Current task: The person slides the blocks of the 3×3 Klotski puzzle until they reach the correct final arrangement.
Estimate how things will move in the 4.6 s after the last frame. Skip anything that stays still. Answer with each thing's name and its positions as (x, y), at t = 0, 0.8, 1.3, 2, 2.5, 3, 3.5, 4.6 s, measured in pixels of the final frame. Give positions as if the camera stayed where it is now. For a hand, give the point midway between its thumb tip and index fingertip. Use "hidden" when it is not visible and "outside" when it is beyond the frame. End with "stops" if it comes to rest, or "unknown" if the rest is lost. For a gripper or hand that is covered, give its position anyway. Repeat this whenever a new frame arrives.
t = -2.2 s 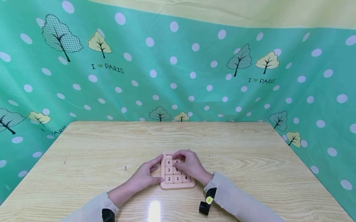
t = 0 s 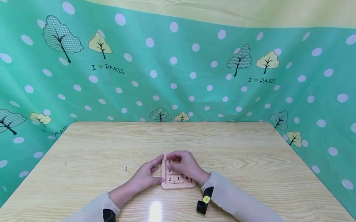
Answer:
wooden number 6 tile: (170, 163) (169, 163) (170, 163) (176, 163) (178, 163) hidden hidden hidden
right hand: (164, 163) (162, 162) (163, 162) (169, 163) (171, 163) (169, 168) stops

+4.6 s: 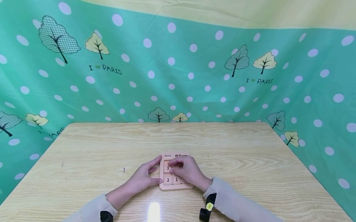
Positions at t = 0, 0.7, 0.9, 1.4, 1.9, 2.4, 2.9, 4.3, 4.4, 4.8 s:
wooden number 2 tile: (168, 180) (168, 180) (168, 180) (168, 180) (168, 180) (168, 179) (168, 174) (168, 171) stops
right hand: (166, 169) (165, 164) (165, 164) (167, 170) (166, 181) (166, 180) (166, 175) (170, 175) (171, 177) (175, 180)

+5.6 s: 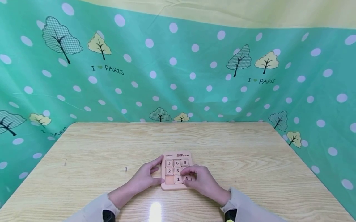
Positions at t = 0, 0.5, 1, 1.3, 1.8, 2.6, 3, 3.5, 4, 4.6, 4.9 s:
wooden number 1 tile: (178, 179) (178, 179) (172, 180) stops
wooden number 4 tile: (186, 178) (186, 178) (186, 178) (186, 178) (186, 178) (186, 178) (186, 179) (184, 179) (179, 179) stops
right hand: (180, 181) (179, 182) (173, 182) (171, 182) (175, 180) (188, 179) (189, 181) (187, 181) (181, 182) (184, 174) (187, 171)

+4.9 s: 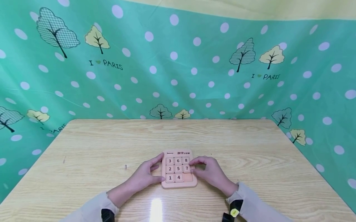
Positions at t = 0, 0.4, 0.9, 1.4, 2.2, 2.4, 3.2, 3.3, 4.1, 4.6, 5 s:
wooden number 8 tile: (186, 160) (186, 160) (186, 160) (186, 160) (186, 161) (186, 161) (186, 168) stops
wooden number 7 tile: (187, 168) (187, 168) (187, 171) (188, 177) stops
right hand: (188, 170) (188, 170) (188, 171) (189, 176) (187, 162) (187, 162) (188, 168) (188, 169) (177, 161) (171, 161) (171, 162)

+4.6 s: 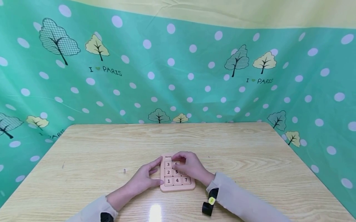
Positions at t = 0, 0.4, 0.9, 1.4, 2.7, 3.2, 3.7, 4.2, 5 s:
wooden number 6 tile: (176, 164) (176, 164) (176, 164) (180, 164) (184, 163) hidden hidden hidden hidden
right hand: (169, 164) (169, 164) (169, 165) (173, 164) (171, 163) (166, 164) (162, 165) stops

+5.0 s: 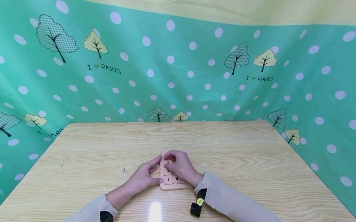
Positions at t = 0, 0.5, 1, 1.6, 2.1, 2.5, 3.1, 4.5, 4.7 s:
wooden number 3 tile: (168, 163) (170, 163) (176, 163) (176, 163) hidden hidden hidden hidden hidden
wooden number 2 tile: (168, 171) (168, 171) (168, 171) (168, 171) (168, 171) (168, 171) (168, 169) (168, 163) (168, 163)
right hand: (161, 163) (163, 163) (169, 163) (168, 165) (166, 170) (167, 170) (166, 169) (167, 167) (167, 172)

